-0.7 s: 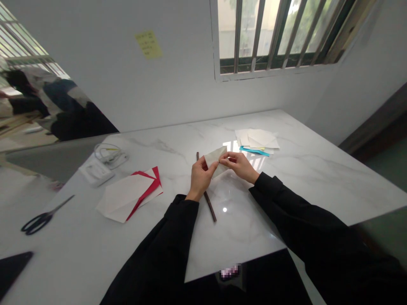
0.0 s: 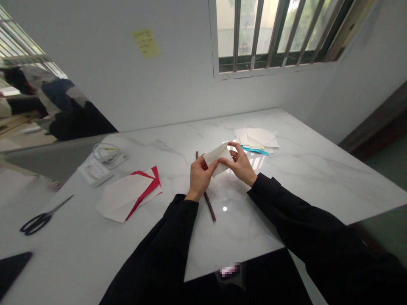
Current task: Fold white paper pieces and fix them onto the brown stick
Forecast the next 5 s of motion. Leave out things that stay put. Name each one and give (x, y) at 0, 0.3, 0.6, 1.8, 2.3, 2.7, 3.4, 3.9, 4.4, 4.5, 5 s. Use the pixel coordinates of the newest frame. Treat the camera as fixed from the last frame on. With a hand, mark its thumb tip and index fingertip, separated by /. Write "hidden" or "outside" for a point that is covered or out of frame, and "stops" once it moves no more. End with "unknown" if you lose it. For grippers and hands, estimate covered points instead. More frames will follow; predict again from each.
right hand: (218, 159)/(225, 146) (219, 160)/(220, 153) (219, 160)/(222, 150) (221, 162)/(219, 164) (222, 162)/(221, 164) stops

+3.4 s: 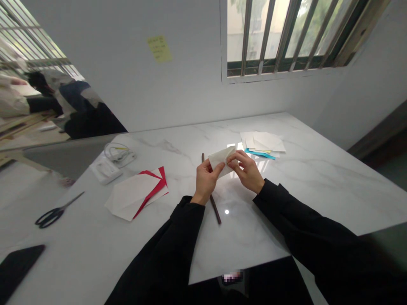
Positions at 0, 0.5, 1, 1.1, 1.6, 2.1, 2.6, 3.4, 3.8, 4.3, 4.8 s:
left hand: (226, 162)/(223, 159) (227, 163)/(224, 159) (227, 162)/(224, 158) (228, 162)/(225, 157) (228, 162)/(225, 158) (214, 160)/(212, 158) (215, 160)/(213, 158) (220, 166)/(216, 162) (224, 170)/(221, 164) (222, 167)/(218, 163) (217, 163)/(212, 159)
right hand: (229, 163)/(228, 165) (228, 163)/(228, 165) (229, 163)/(229, 165) (229, 163)/(229, 164) (229, 164)/(229, 164) (232, 181)/(232, 178) (238, 193)/(236, 192) (231, 167)/(232, 166) (227, 170)/(227, 170) (228, 169)/(229, 168) (232, 162)/(232, 162)

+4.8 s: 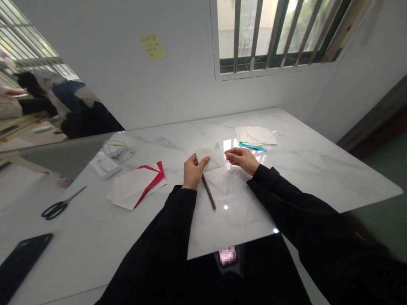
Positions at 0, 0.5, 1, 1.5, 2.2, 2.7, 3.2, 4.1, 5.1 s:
folded white paper piece: (211, 157) (210, 157) (211, 157) (216, 159) (216, 160) (217, 160) stops
left hand: (211, 156)/(207, 153) (211, 156)/(205, 153) (212, 157)/(208, 153) (216, 158)/(216, 155) (219, 162)/(217, 157) stops
right hand: (225, 155)/(226, 155) (227, 153)/(226, 151) (222, 162)/(225, 161) (220, 162)/(221, 163) (219, 161)/(220, 163) (219, 162)/(219, 163) (219, 161)/(219, 162) (219, 160)/(220, 160) (219, 159)/(225, 149)

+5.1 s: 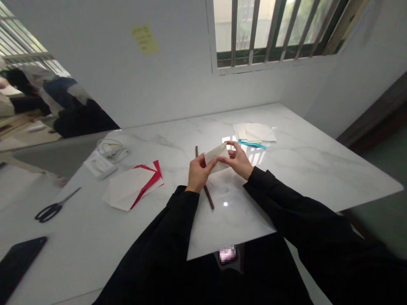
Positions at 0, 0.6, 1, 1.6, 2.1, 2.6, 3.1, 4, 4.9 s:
folded white paper piece: (217, 157) (217, 158) (217, 158) (216, 159) (218, 158) (225, 152) (223, 155) (221, 161) (238, 155)
brown stick: (205, 186) (205, 186) (205, 186) (205, 186) (205, 186) (205, 186) (205, 186) (210, 192) (223, 188)
left hand: (220, 159)/(217, 156) (220, 159)/(217, 157) (220, 160)/(217, 158) (219, 159)/(216, 158) (217, 157)/(214, 156) (194, 157)/(195, 154) (193, 158)/(194, 154) (212, 160)/(213, 152) (235, 176)/(231, 146)
right hand: (217, 158)/(223, 147) (216, 159)/(217, 156) (216, 159)/(220, 159) (215, 160)/(217, 159) (217, 159)/(217, 155) (225, 151)/(224, 149) (223, 155)/(221, 154) (224, 162)/(217, 159) (232, 150)/(235, 154)

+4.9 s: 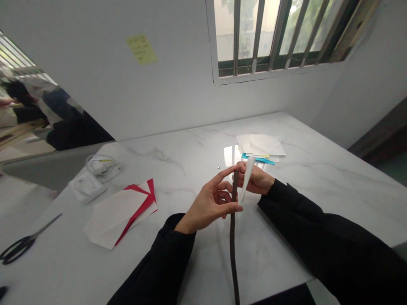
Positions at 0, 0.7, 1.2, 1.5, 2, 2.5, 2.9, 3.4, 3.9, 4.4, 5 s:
folded white paper piece: (247, 177) (242, 179) (241, 180) (235, 174) (231, 174) (199, 167) (198, 171) (199, 171) (201, 173) stops
brown stick: (233, 233) (229, 241) (230, 239) (228, 243) outside (241, 299) (249, 281) (252, 291) (258, 301) (262, 299) (250, 276)
left hand: (247, 208)/(238, 166) (249, 212)/(241, 168) (250, 213)/(240, 170) (246, 200)/(237, 171) (241, 193)/(231, 176) (213, 177)/(203, 171) (213, 178)/(201, 172) (197, 172)/(196, 168) (199, 171)/(199, 167) (200, 170)/(200, 166) (203, 171)/(203, 165)
right hand: (241, 173)/(243, 174) (243, 177)/(241, 175) (242, 178)/(239, 175) (237, 174)/(231, 170) (232, 173)/(228, 169) (219, 178)/(219, 183) (215, 200)/(216, 209) (221, 208)/(223, 212) (226, 213)/(225, 216) (230, 214)/(225, 214) (223, 172)/(221, 176)

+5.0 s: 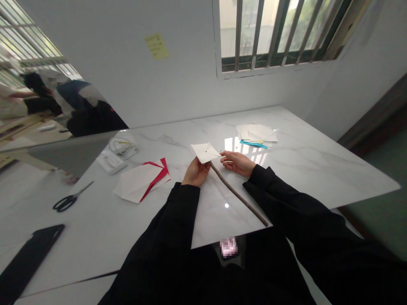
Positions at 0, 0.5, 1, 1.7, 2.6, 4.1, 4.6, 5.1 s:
folded white paper piece: (205, 152) (208, 152) (217, 141) (211, 140) (222, 142) stops
brown stick: (235, 192) (239, 188) (228, 187) (225, 186) (210, 187) (205, 185) stops
left hand: (205, 151)/(205, 146) (210, 154)/(206, 147) (222, 160)/(222, 157) (220, 158)/(215, 156) (219, 159)/(216, 156) stops
right hand: (222, 152)/(220, 156) (218, 170)/(216, 169) (218, 164)/(217, 164) (226, 146)/(222, 159) (234, 140)/(233, 140) (234, 139)/(229, 153) (236, 139)/(230, 148) (240, 136)/(233, 150)

